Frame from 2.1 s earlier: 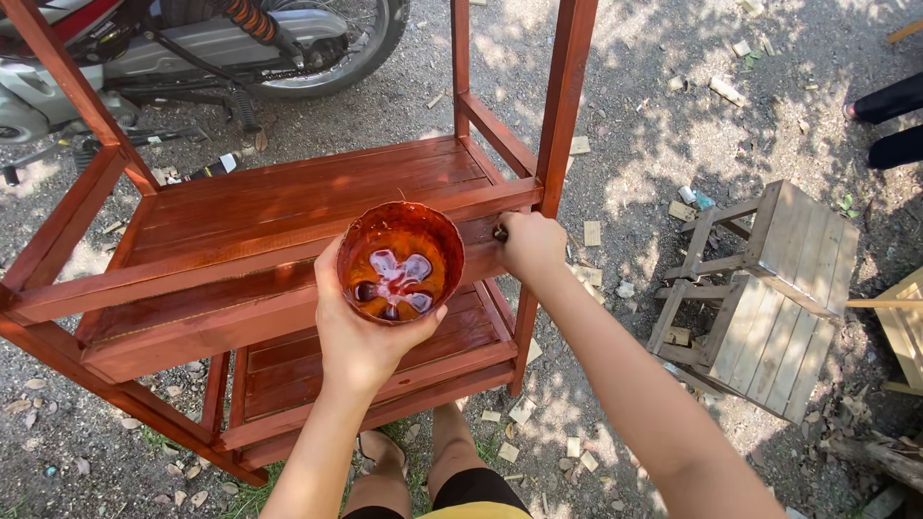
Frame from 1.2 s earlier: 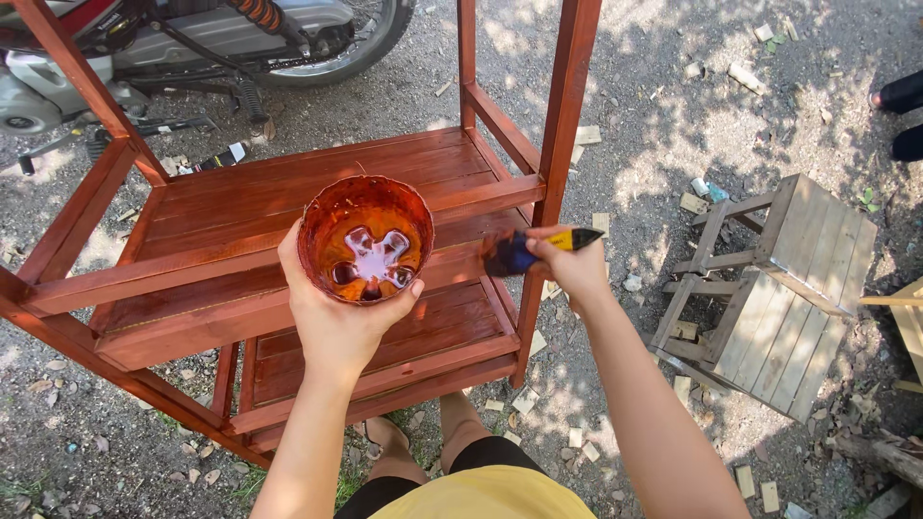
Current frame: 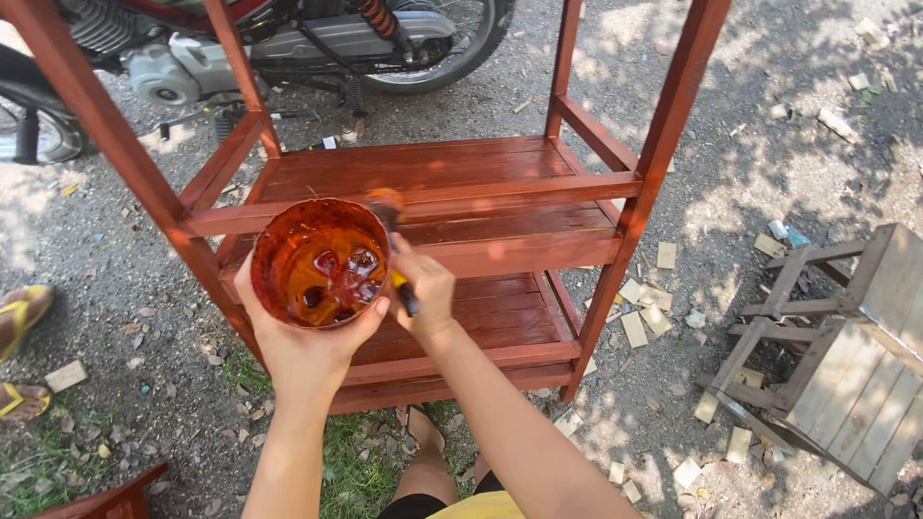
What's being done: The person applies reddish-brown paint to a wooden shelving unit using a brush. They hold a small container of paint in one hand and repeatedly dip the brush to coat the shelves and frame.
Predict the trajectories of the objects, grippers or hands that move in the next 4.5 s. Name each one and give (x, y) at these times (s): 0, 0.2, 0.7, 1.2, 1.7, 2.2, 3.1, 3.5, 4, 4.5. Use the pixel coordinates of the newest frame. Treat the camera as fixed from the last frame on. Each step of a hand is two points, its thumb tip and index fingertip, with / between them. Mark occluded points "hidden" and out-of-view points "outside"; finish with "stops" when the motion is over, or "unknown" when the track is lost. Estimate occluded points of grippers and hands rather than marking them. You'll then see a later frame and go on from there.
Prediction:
cut plastic bottle paint cup: (320, 267) (267, 276) (269, 280) (204, 286) (226, 275) (312, 250) (548, 176) (550, 135) (547, 63) (590, 128)
yellow and black handled paintbrush: (395, 257) (372, 241) (483, 225) (297, 218) (341, 208) (494, 205) (561, 166) (553, 146) (559, 73) (607, 135)
reddish-brown wooden shelving unit: (425, 209) (425, 209) (425, 209) (425, 209) (425, 209) (425, 209) (425, 209) (425, 209) (398, 182) (405, 189)
left hand: (383, 298)/(273, 243) (338, 304)/(218, 261) (325, 301)/(220, 265) (269, 302)/(148, 277) (287, 294)/(168, 267) (357, 278)/(263, 233) (561, 222)/(517, 145) (549, 175)/(506, 99) (413, 55)/(375, 15) (446, 63)/(405, 29)
right hand: (385, 268)/(388, 243) (367, 245)/(364, 234) (475, 227)/(477, 215) (292, 230)/(285, 216) (336, 218)/(334, 206) (491, 214)/(496, 203) (552, 199)/(594, 147) (522, 188)/(560, 113) (511, 96)/(573, 37) (558, 154)/(620, 103)

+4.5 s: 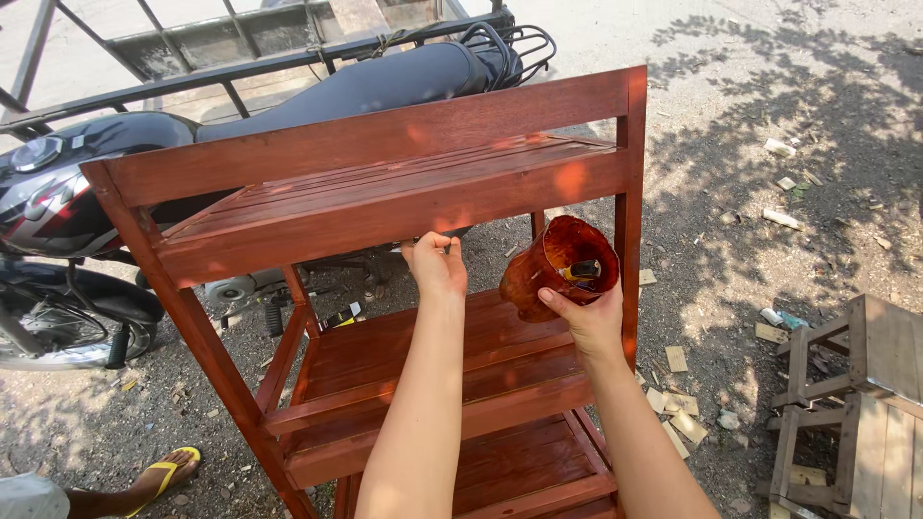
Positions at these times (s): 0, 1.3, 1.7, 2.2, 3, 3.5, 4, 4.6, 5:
cut plastic bottle paint cup: (562, 268) (630, 491) outside outside outside outside outside outside outside
yellow and black handled paintbrush: (577, 271) (641, 490) outside outside outside outside outside outside outside
reddish-brown wooden shelving unit: (425, 339) (446, 442) (466, 494) outside outside stops
left hand: (446, 239)/(413, 221) (478, 387)/(448, 353) (508, 493)/(481, 458) outside outside outside outside outside outside
right hand: (543, 291)/(580, 247) outside/(654, 454) outside outside outside outside outside outside outside

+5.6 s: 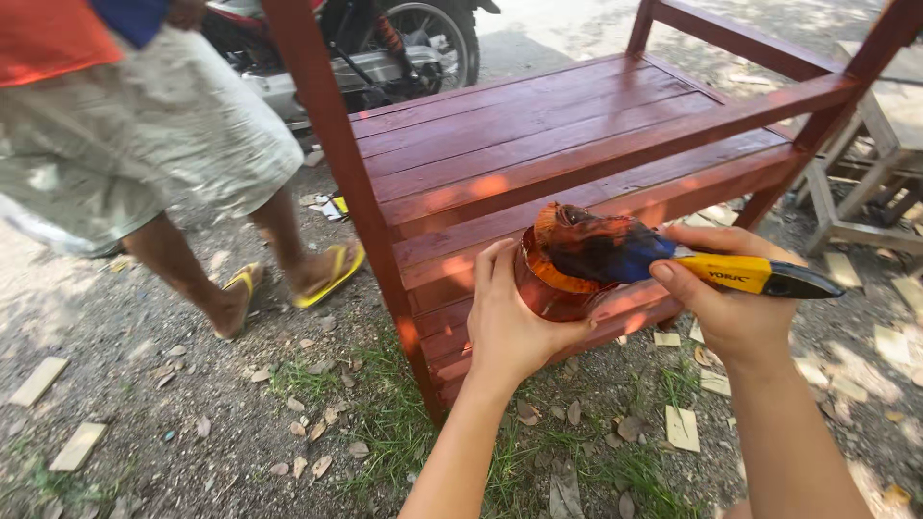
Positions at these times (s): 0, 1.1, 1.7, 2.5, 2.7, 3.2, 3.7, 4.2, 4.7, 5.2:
cut plastic bottle paint cup: (560, 277) (408, 317) (415, 314) (431, 308) (518, 281) (613, 244) (655, 238) (715, 243) (727, 263) (707, 284)
yellow and black handled paintbrush: (678, 262) (457, 230) (524, 217) (509, 213) (681, 173) (634, 174) (751, 158) (863, 122) (902, 163) (786, 178)
left hand: (589, 323)/(515, 240) (451, 348)/(360, 315) (453, 348)/(361, 309) (477, 339)/(381, 297) (558, 323)/(476, 265) (649, 287)/(575, 224) (686, 286)/(611, 211) (735, 295)/(678, 211) (748, 315)/(673, 225) (726, 329)/(665, 253)
right hand: (661, 271)/(682, 246) (449, 237)/(450, 224) (512, 224)/(513, 212) (502, 223)/(504, 207) (669, 179)/(677, 166) (634, 185)/(639, 171) (737, 166)/(746, 153) (856, 121)/(868, 109) (889, 163)/(903, 157) (782, 182)/(778, 168)

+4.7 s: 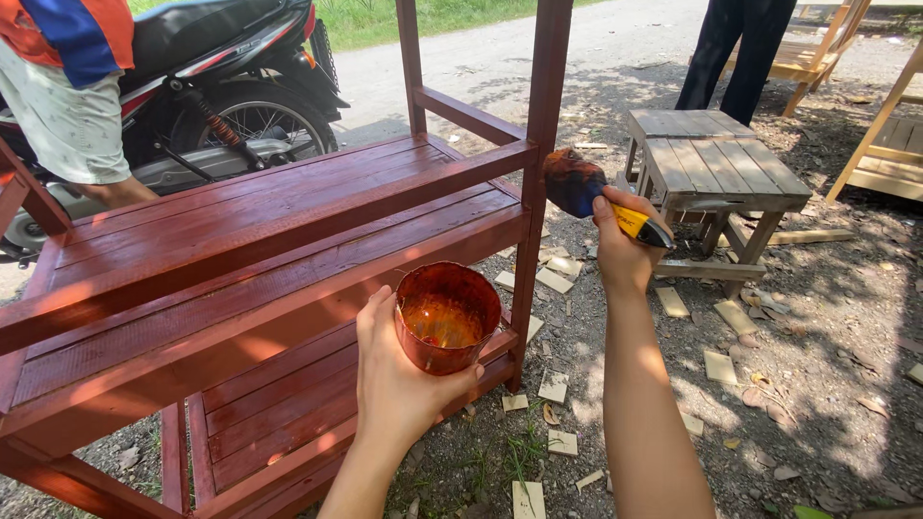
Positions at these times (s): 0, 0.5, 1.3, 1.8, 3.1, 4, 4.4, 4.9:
cut plastic bottle paint cup: (446, 317) (455, 340) (374, 363) (318, 385) (160, 463) (108, 490) (107, 492) (69, 515)
yellow and black handled paintbrush: (606, 202) (532, 225) (435, 241) (498, 204) (143, 338) (87, 363) (141, 344) (118, 388)
left hand: (475, 369)/(387, 285) (480, 387)/(411, 314) (406, 398)/(324, 347) (354, 422)/(264, 375) (219, 487)/(106, 464) (176, 503)/(42, 494) (176, 504)/(57, 494) outside
right hand: (596, 203)/(605, 196) (531, 230)/(523, 217) (436, 255)/(422, 244) (485, 220)/(476, 197) (138, 365)/(102, 346) (50, 366)/(51, 334) (111, 356)/(108, 332) (128, 395)/(77, 390)

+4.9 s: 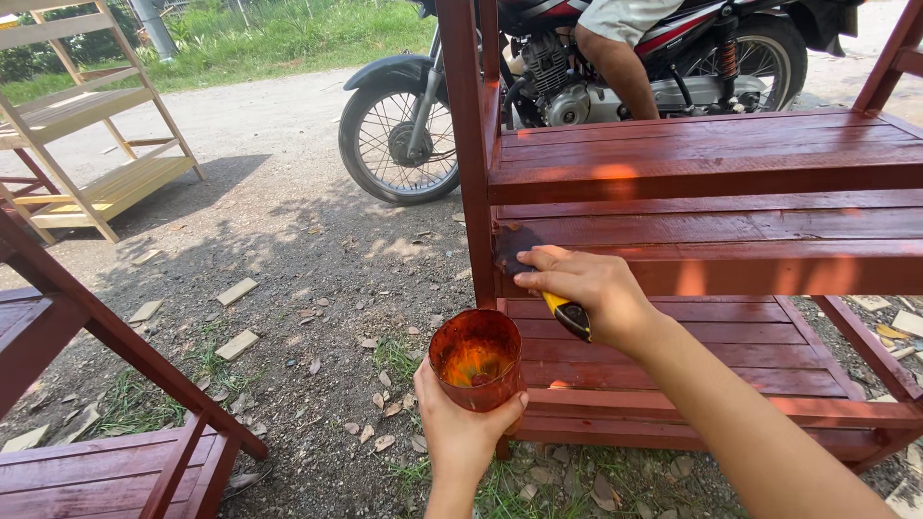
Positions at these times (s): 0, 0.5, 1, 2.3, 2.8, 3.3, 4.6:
cut plastic bottle paint cup: (476, 359) (462, 359) (466, 364) (480, 369) (495, 373) (528, 379) (539, 376)
yellow and black handled paintbrush: (544, 281) (565, 313) (639, 348) (573, 311) (625, 325) (613, 310) (725, 357)
left hand: (523, 397)/(450, 345) (509, 391)/(436, 346) (511, 399)/(432, 351) (525, 400)/(446, 352) (542, 408)/(469, 359) (574, 421)/(495, 358) (585, 419)/(513, 359)
right hand: (543, 290)/(524, 270) (592, 337)/(550, 311) (656, 386)/(623, 349) (563, 318)/(568, 299) (606, 331)/(611, 316) (601, 314)/(608, 294) (701, 341)/(705, 326)

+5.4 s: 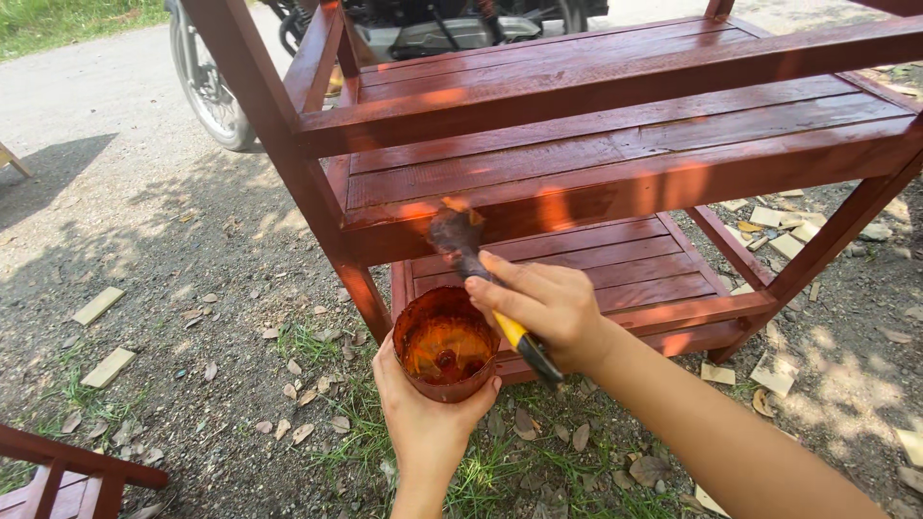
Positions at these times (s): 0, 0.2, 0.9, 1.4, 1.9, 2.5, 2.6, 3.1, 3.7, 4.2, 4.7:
cut plastic bottle paint cup: (447, 345) (454, 342) (372, 337) (368, 337) (374, 328) (455, 329) (451, 328) (437, 320) (557, 307) (647, 307) (634, 302)
yellow and black handled paintbrush: (493, 296) (627, 238) (428, 176) (444, 180) (454, 238) (735, 252) (651, 258) (703, 271) (739, 250) outside (851, 229)
left hand: (494, 379)/(408, 324) (501, 380)/(418, 324) (426, 364)/(335, 325) (425, 363)/(323, 324) (429, 353)/(342, 322) (516, 367)/(424, 317) (510, 364)/(420, 317) (494, 356)/(405, 313) (609, 355)/(526, 284) (694, 361)/(625, 280) (680, 358)/(613, 276)
right hand: (498, 294)/(493, 279) (603, 232)/(610, 211) (400, 173)/(410, 157) (424, 173)/(436, 164) (445, 240)/(450, 214) (714, 244)/(728, 223) (632, 256)/(637, 235) (688, 265)/(688, 254) (722, 250)/(728, 227) outside (837, 221)/(854, 199)

